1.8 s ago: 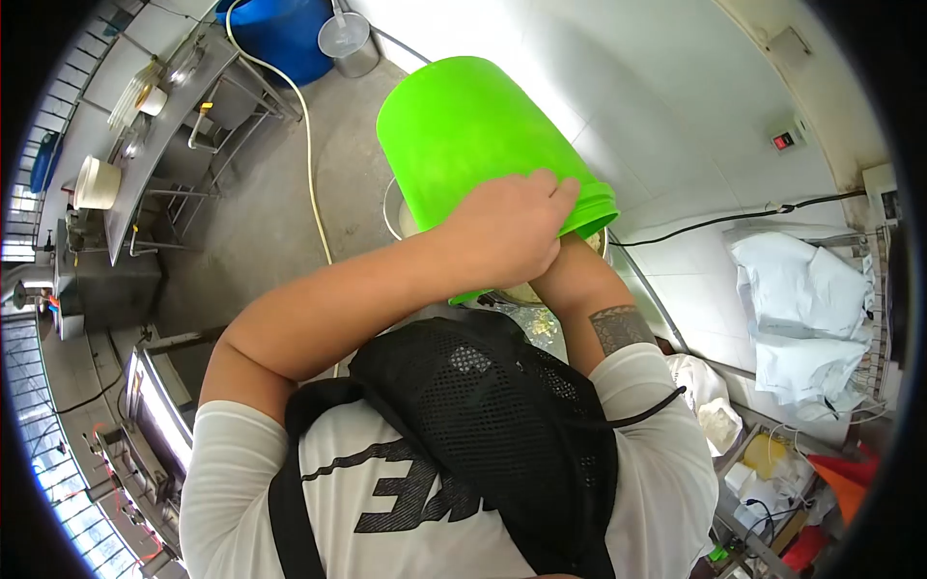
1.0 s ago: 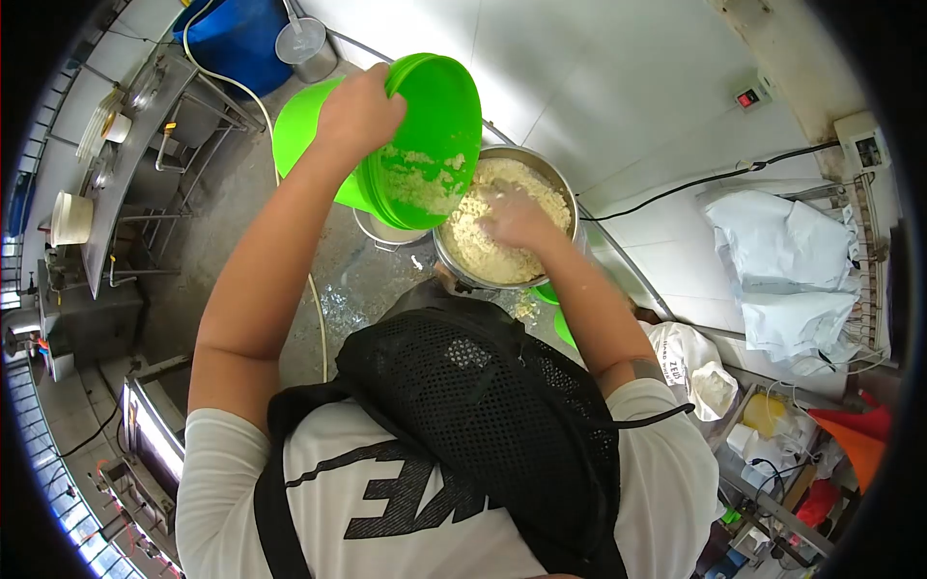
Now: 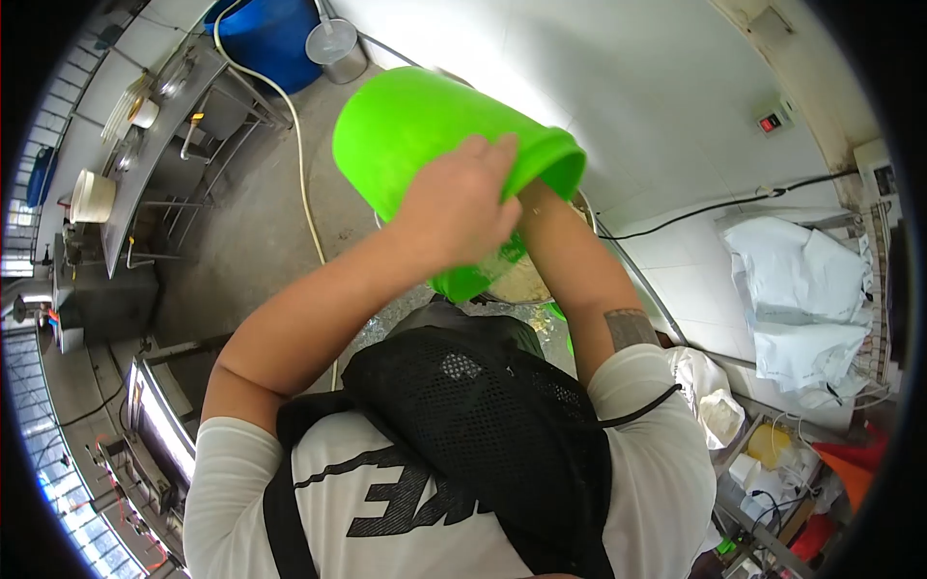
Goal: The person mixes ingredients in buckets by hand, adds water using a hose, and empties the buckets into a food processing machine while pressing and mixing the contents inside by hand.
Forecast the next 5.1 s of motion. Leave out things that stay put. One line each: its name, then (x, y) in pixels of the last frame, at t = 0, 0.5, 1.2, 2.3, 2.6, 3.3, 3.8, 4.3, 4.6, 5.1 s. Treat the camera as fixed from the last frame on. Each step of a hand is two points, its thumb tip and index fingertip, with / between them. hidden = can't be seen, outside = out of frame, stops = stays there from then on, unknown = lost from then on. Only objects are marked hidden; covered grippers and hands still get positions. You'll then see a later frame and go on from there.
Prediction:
green plastic bucket: (442, 152) (424, 163) (335, 323) (344, 300) stops
pale yellow water hose: (304, 188) (304, 188) (304, 188) (240, 436) (280, 435) (258, 436) (282, 461) (278, 397) (300, 349) (306, 349)
left hand: (501, 193)/(501, 134) (456, 116)/(445, 92) (306, 358)/(310, 362) (207, 457)/(196, 473) (223, 469)/(221, 466) (235, 426)/(240, 429) (280, 401)/(284, 409) (291, 414)/(291, 425) (296, 352)/(298, 360) (305, 351)/(309, 360)
right hand: (437, 162)/(440, 142) (461, 236)/(467, 213) (481, 251)/(501, 196) (491, 227)/(510, 201) (487, 228)/(513, 195) (489, 237)/(500, 205) (451, 209)/(458, 200) (307, 313)/(312, 313) (334, 305)/(334, 304) (361, 304)/(368, 301)

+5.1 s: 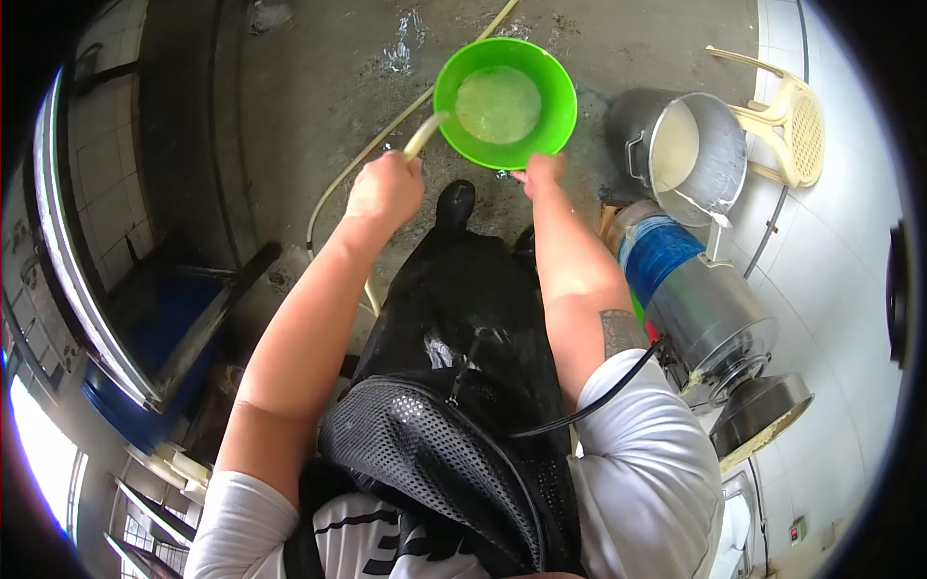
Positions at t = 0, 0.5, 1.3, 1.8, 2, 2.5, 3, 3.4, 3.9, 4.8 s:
green plastic bucket: (505, 103) (480, 146) (308, 163) (404, 255) (507, 316) (598, 368) (767, 442) (833, 466) (826, 501) (837, 499)
pale yellow water hose: (413, 148) (382, 237) (174, 341) (209, 373) (211, 365) (241, 325) (642, 231) stops
left hand: (413, 160)/(398, 172) (367, 355)/(348, 349) (162, 554)/(167, 528) (55, 337)/(67, 333) (54, 309)/(65, 310) (90, 211)/(79, 200) (804, 559)/(797, 460) unknown
right hand: (531, 144)/(536, 145) (574, 225)/(590, 206) (497, 274)/(518, 221) (590, 426)/(615, 368) (640, 461)/(661, 408) (636, 457)/(649, 418) (699, 502)/(708, 467) (752, 491)/(754, 467) (757, 445)/(772, 424) (744, 472)/(767, 443)

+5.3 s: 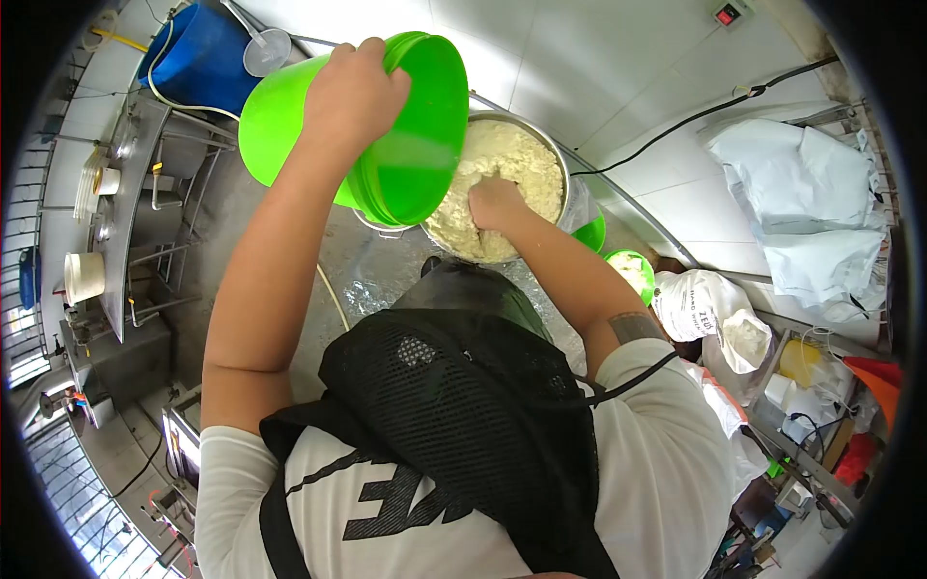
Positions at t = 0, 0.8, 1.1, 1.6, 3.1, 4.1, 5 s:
left hand: (398, 71)/(375, 48) (406, 90)/(386, 64) (387, 87)/(368, 58) (411, 95)/(390, 64) (426, 117)/(408, 74) (396, 104)/(372, 67) (383, 95)/(367, 59)
right hand: (482, 213)/(485, 208) (466, 224)/(465, 201) (483, 226)/(463, 187) (487, 199)/(486, 182) (474, 227)/(472, 192) (486, 191)/(504, 156) (460, 237)/(460, 188)

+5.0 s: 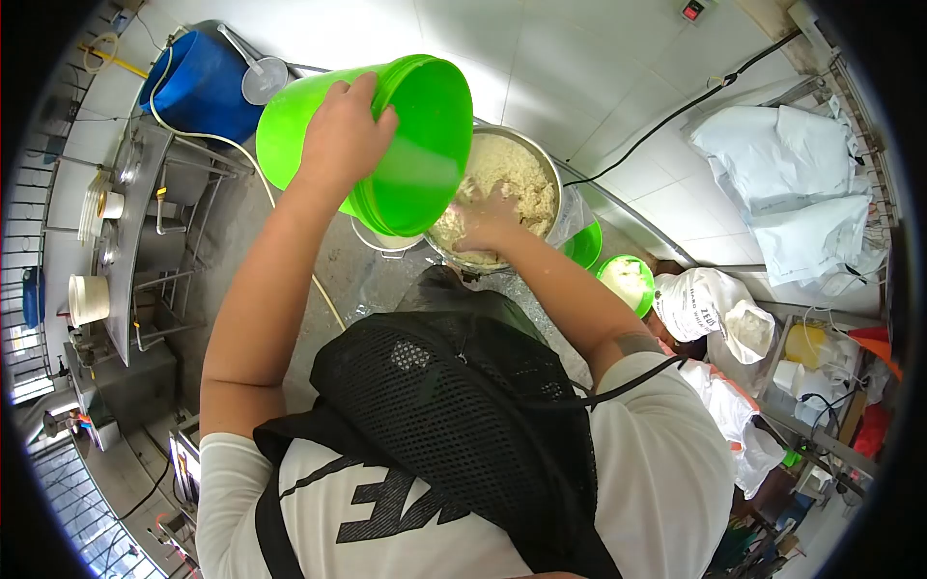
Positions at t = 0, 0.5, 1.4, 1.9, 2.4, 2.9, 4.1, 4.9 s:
green plastic bucket: (377, 145) (378, 142) (396, 106) (377, 81) (287, 233) (278, 313) (299, 271) (354, 91)
left hand: (386, 108)/(370, 77) (457, 138)/(439, 96) (490, 148)/(493, 103) (464, 103)/(462, 48) (229, 252)/(226, 254) (244, 337)/(242, 343) (274, 306)/(273, 309) (329, 107)/(331, 108)
right hand: (461, 244)/(458, 198) (475, 218)/(477, 208) (478, 210)/(502, 187) (452, 209)/(456, 188) (502, 256)/(490, 189) (489, 244)/(487, 187) (437, 188)/(450, 163) (462, 197)/(494, 171)

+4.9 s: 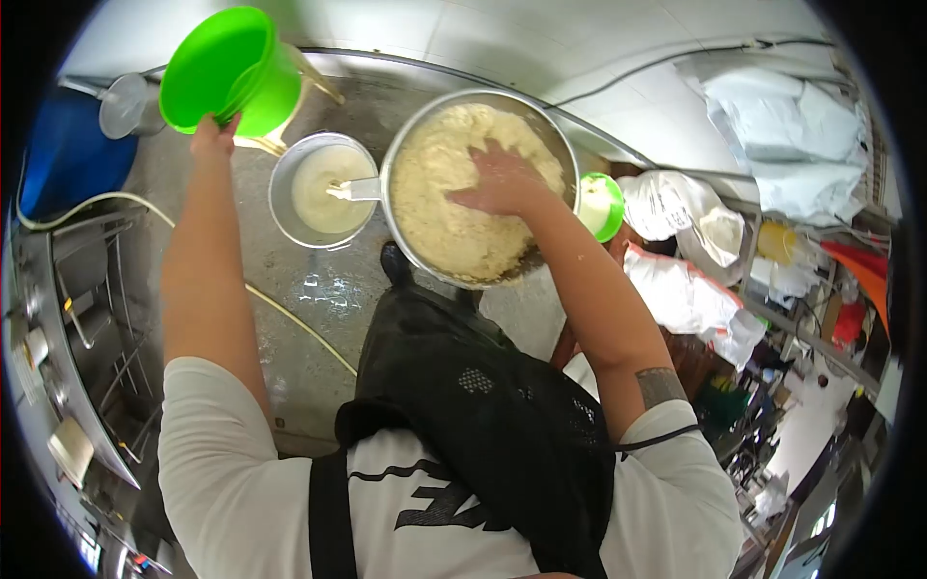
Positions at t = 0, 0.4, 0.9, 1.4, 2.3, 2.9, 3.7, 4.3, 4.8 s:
green plastic bucket: (600, 207) (600, 207) (600, 207) (585, 206) (542, 268) (540, 268) (530, 269) (481, 311) (394, 386)
left hand: (207, 110)/(209, 110) (305, 170)/(306, 173) (435, 253)/(410, 242) (413, 254)/(381, 238) (469, 289)/(465, 282) (519, 263)/(504, 255) (498, 276)/(490, 268) (451, 333)/(444, 326) (359, 473)/(350, 476)
right hand: (452, 197)/(477, 145) (507, 229)/(499, 195) (611, 226)/(606, 225) (588, 232)/(587, 230) (535, 289)/(537, 287) (529, 262)/(530, 249) (561, 266)/(566, 258) (516, 303)/(515, 295) (459, 344)/(455, 331)

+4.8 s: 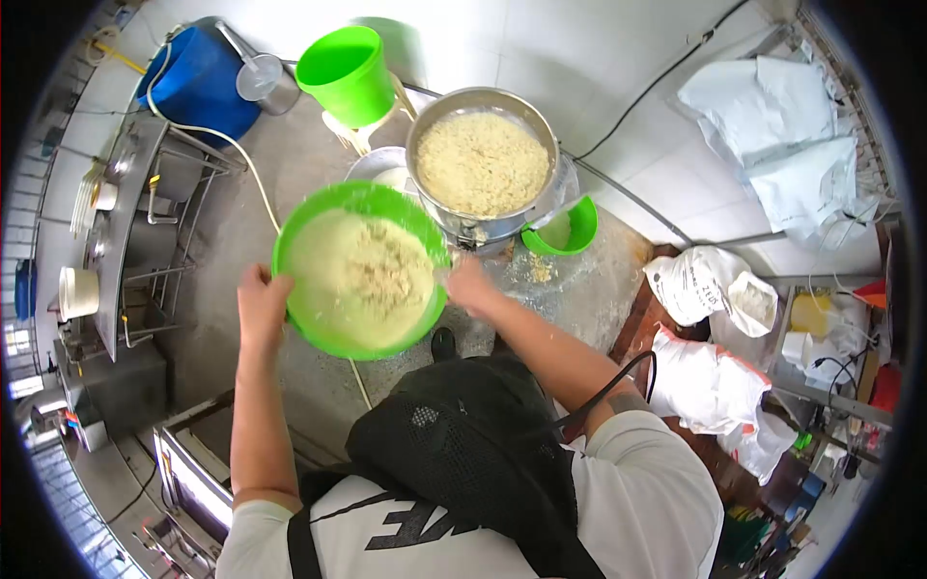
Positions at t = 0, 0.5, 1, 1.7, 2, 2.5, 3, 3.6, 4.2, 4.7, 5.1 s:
green plastic bucket: (361, 271) (395, 119) (391, 85) (390, 83) (390, 82) (414, 74) (397, 71) (384, 81) (406, 76) (426, 70) (462, 64)
left hand: (287, 275)/(279, 283) (360, 73)/(331, 77) (440, 42)/(398, 43) unknown
right hand: (435, 283)/(437, 277) (467, 135)/(459, 134) (442, 146)/(442, 101) (480, 158)/(477, 131) (468, 172)/(464, 148) (472, 185)/(476, 180) (423, 114)/(419, 99) (480, 122)/(463, 109) (467, 178)/(472, 172) (491, 180)/(483, 140) (486, 186)/(478, 175)

